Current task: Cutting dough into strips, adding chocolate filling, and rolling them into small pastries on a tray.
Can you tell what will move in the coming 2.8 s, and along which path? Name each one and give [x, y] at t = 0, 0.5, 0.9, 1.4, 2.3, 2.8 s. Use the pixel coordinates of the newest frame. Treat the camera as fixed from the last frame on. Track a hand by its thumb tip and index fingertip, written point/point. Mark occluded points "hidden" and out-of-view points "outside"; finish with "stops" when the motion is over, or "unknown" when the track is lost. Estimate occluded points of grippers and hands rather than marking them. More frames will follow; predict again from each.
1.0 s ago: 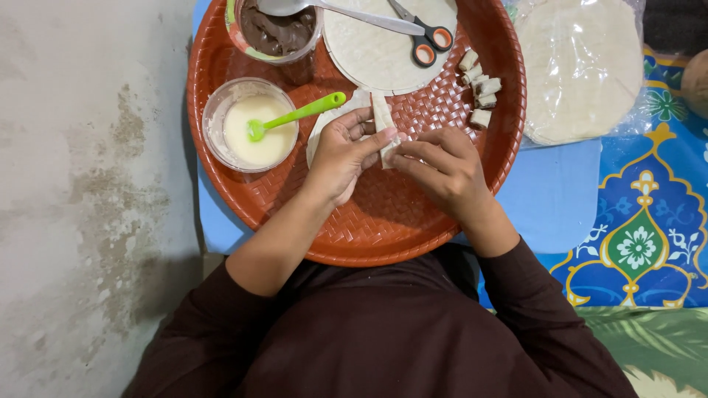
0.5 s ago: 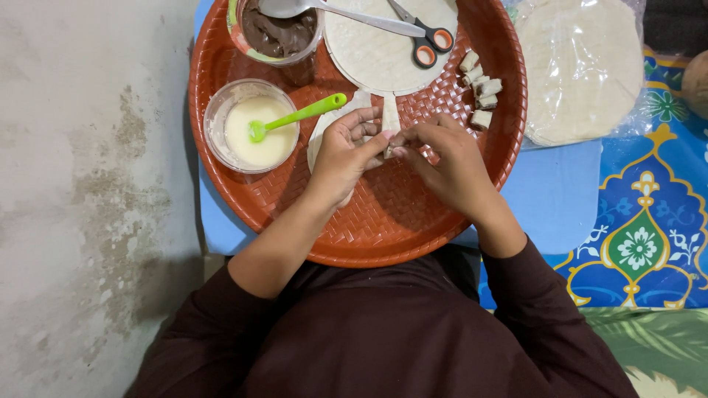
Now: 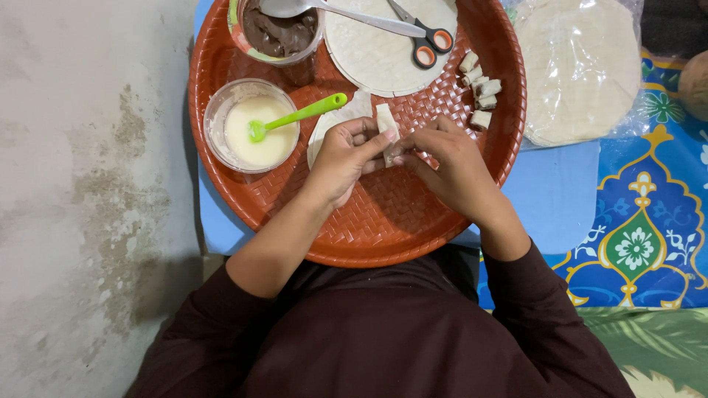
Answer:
rolled white pastry strip: [389, 136] [385, 137] [390, 135] [408, 171] [386, 139] [387, 133]
left hand: [387, 132]/[392, 130] [383, 129]/[387, 122] [385, 127]/[381, 115] [409, 158]/[409, 134] [388, 130]/[380, 106] [388, 129]/[389, 112]
right hand: [402, 164]/[401, 153] [400, 180]/[400, 171] [413, 141]/[428, 116] [416, 147]/[404, 87] [404, 172]/[387, 160] [393, 159]/[396, 144]

